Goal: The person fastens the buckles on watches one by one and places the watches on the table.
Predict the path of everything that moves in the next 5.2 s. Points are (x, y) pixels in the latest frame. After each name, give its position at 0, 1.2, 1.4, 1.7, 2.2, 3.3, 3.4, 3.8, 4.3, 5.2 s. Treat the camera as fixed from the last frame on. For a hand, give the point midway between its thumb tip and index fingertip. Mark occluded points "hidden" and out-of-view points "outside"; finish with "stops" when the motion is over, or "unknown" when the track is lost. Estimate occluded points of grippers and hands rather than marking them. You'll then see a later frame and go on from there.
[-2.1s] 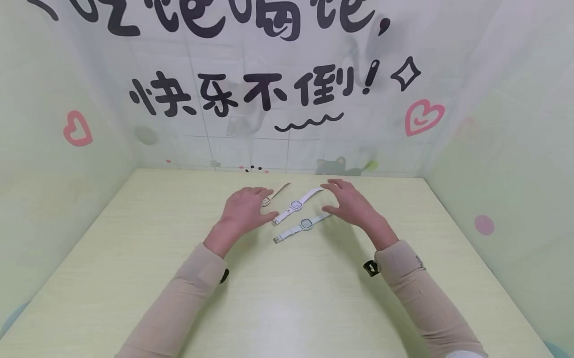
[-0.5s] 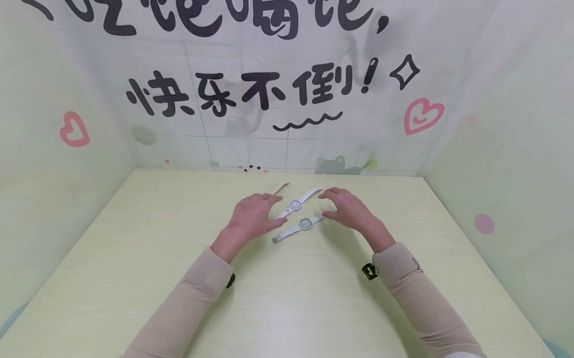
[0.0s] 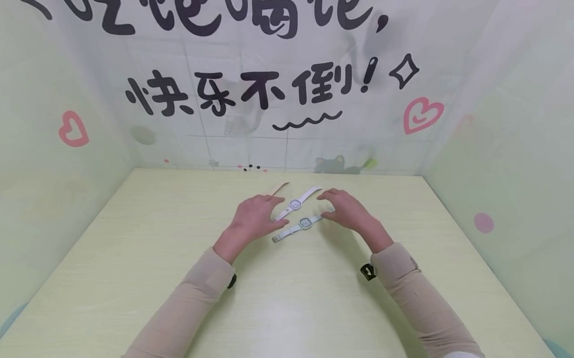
left hand: (278, 210) (290, 217) (291, 219) (293, 222) (292, 224) (284, 230) (285, 231) (288, 230) (291, 224) (289, 220)
right hand: (312, 207) (311, 211) (311, 211) (312, 212) (311, 213) (315, 217) (316, 218) (318, 220) (312, 218) (292, 210)

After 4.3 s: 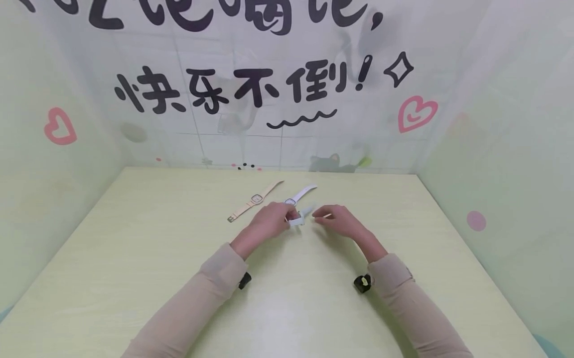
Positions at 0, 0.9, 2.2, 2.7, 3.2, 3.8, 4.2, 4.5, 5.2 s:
light blue wristwatch: (301, 218) (299, 213) (301, 212) (300, 210) (300, 206) (300, 201) (299, 199) (296, 198) (291, 197)
left hand: (285, 223) (284, 219) (285, 224) (281, 219) (279, 211) (272, 196) (271, 190) (268, 188) (254, 185)
right hand: (307, 217) (287, 210) (287, 201) (292, 195) (300, 187) (303, 183) stops

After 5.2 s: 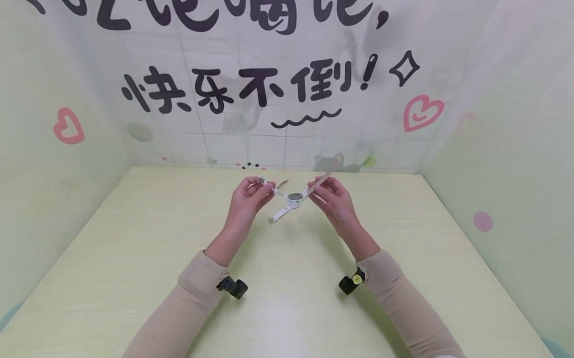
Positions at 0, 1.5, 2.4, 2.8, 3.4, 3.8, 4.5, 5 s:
left hand: (259, 184) (257, 174) (266, 167) (269, 167) (271, 169) (273, 171) (276, 177) (277, 178)
right hand: (309, 183) (303, 178) (294, 177) (291, 179) (289, 183) stops

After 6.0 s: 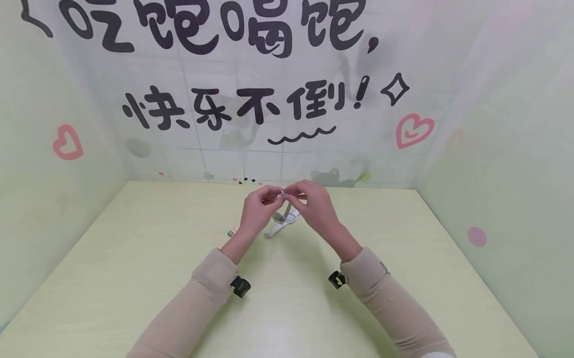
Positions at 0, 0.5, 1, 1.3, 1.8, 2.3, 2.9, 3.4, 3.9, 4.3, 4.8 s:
left hand: (278, 194) (278, 197) (279, 200) (279, 201) (280, 203) (277, 206) (275, 210) (273, 213) (279, 208) (274, 208) (274, 209)

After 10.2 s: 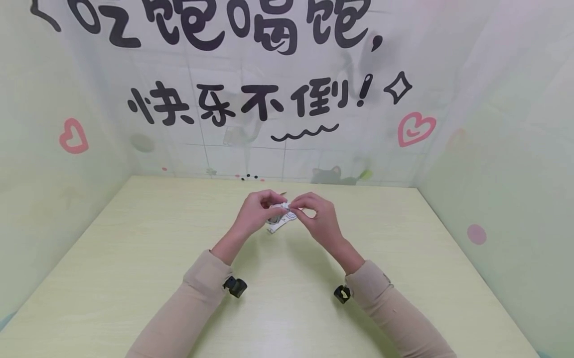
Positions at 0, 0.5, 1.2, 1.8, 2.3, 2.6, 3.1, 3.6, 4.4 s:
left hand: (278, 206) (281, 206) (281, 205) (277, 203) (274, 207) (272, 207) (262, 206) (264, 207) (276, 206)

